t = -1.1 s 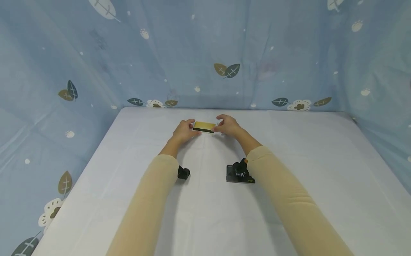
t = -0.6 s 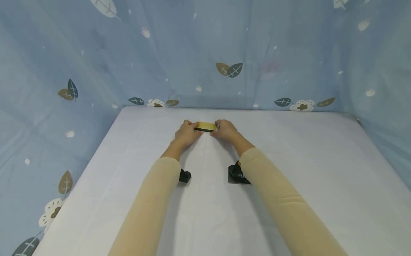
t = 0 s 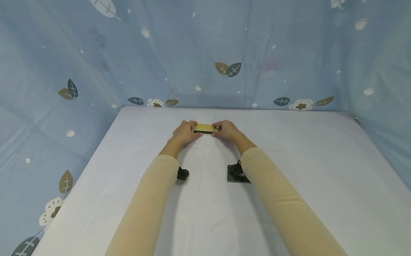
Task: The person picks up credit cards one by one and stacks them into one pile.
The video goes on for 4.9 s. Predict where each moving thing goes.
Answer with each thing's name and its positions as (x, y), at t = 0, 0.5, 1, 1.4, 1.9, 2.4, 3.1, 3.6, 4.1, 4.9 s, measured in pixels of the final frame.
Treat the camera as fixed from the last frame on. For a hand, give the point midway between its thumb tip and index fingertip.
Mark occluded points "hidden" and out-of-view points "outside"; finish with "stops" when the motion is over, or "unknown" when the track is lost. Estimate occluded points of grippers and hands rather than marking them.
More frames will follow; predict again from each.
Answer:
gold credit card with black stripe: (204, 129) (204, 131) (205, 131) (204, 130) (203, 130) (202, 132) (204, 136) (209, 141) (221, 153) (237, 161)
left hand: (198, 128) (196, 132) (197, 131) (197, 132) (196, 131) (196, 133) (196, 138) (201, 144) (212, 155) (230, 164)
right hand: (210, 129) (211, 130) (209, 131) (208, 129) (208, 129) (208, 131) (210, 137) (216, 143) (229, 155) (247, 165)

